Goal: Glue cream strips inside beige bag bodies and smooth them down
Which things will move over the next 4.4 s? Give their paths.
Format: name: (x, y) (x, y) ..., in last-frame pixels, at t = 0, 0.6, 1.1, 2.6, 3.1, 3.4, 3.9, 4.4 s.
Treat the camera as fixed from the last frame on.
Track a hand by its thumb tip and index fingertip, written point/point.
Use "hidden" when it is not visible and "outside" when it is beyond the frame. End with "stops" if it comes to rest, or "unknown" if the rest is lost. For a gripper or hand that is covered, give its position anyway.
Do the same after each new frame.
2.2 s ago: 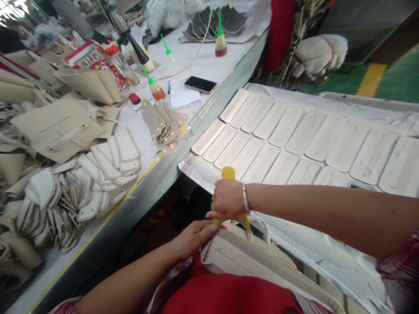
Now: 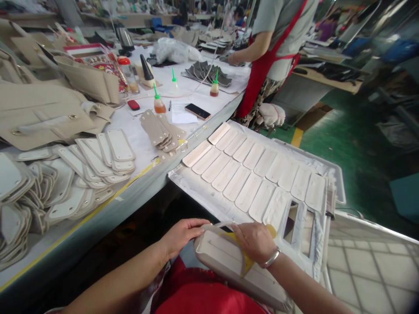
yellow plastic scraper: (253, 247) (262, 249) hidden (193, 275) (200, 269) (204, 281) (212, 304) (312, 274)
beige bag body with handle: (241, 267) (245, 267) (241, 269) (246, 268) (246, 264) (256, 280) (256, 283) (249, 282)
left hand: (206, 230)/(211, 223) (207, 229)/(214, 222) (202, 229)/(213, 227) (198, 226)/(213, 222) (204, 227)/(212, 222) (230, 241)/(228, 222) (234, 242)/(229, 223) (210, 234)/(215, 228)

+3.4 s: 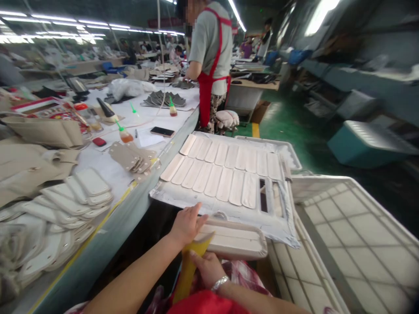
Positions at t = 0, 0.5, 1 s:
yellow plastic scraper: (193, 261) (200, 271) (278, 226)
left hand: (204, 220)/(201, 208) (207, 219)/(203, 209) (188, 221)/(193, 218)

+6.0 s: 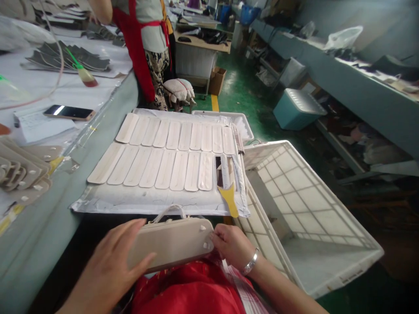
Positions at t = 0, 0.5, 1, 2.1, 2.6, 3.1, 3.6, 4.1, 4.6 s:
beige bag body with handle: (172, 235) (166, 238) (169, 236) (148, 246) (145, 245) (148, 242) (150, 245) (146, 250) (143, 252)
beige oblong base panel with studs: (167, 244) (161, 248) (164, 246) (152, 248) (149, 246) (151, 244) (152, 246) (149, 250) (145, 253)
left hand: (164, 254)/(160, 220) (208, 252)/(206, 222) (210, 248)/(208, 220) (96, 258)/(94, 269) (94, 263)/(87, 275) (93, 264)/(90, 275) (97, 263)/(89, 273) (95, 264)/(88, 270) (92, 266)/(86, 280)
right hand: (212, 233)/(217, 245) (213, 235)/(218, 245) (214, 234)/(219, 243) (121, 271)/(119, 234) (121, 271)/(119, 235) (123, 270)/(117, 236) (118, 273)/(117, 233) (116, 271)/(114, 238) (113, 275)/(115, 236)

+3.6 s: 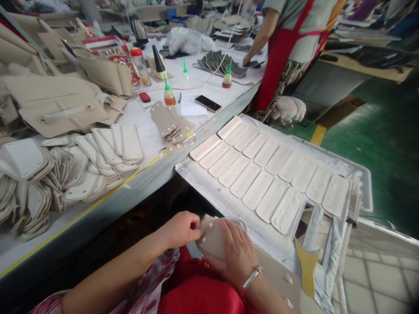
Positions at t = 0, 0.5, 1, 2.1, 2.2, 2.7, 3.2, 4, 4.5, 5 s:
beige bag body with handle: (247, 258) (243, 260) (243, 261) (242, 261) (243, 259) (242, 251) (239, 254) stops
right hand: (209, 253)/(218, 220) (208, 250)/(215, 222) (205, 251)/(216, 221) (204, 249)/(212, 217) (203, 248)/(210, 217) (204, 243)/(209, 217) (204, 243)/(210, 216) (203, 245)/(210, 217) (203, 250)/(212, 216) (202, 244)/(209, 218)

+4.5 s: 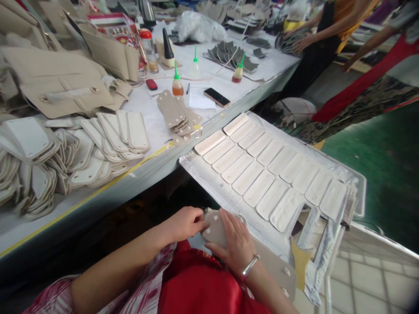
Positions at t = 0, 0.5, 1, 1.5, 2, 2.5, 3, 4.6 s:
beige bag body with handle: (246, 249) (246, 248) (247, 246) (249, 248) (254, 252) (252, 255) (251, 265) (255, 275)
beige oblong base panel with studs: (249, 254) (250, 253) (251, 250) (251, 252) (254, 258) (251, 258) (251, 258) (364, 311)
left hand: (208, 224)/(199, 228) (209, 224)/(201, 225) (211, 218)/(202, 225) (213, 220)/(203, 221) (215, 224)/(220, 212) (229, 239)/(242, 219) (258, 290)/(269, 251) (233, 254)/(247, 230)
right hand: (209, 242)/(219, 211) (208, 236)/(216, 212) (206, 239)/(217, 211) (209, 235)/(215, 210) (225, 256)/(235, 222) (221, 258)/(234, 227) (325, 305)/(315, 308) outside

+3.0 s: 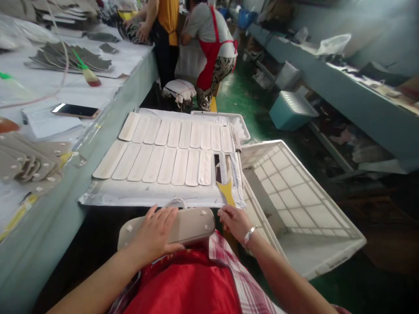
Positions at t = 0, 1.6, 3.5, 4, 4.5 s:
beige bag body with handle: (169, 234) (171, 238) (171, 220) (171, 221) (174, 221)
beige oblong base panel with studs: (167, 229) (143, 219) (168, 227) (171, 225) (175, 225)
left hand: (182, 245)/(179, 210) (148, 241)/(146, 214) unknown
right hand: (219, 211)/(219, 217) (149, 207)/(158, 223) (212, 217)/(216, 227) stops

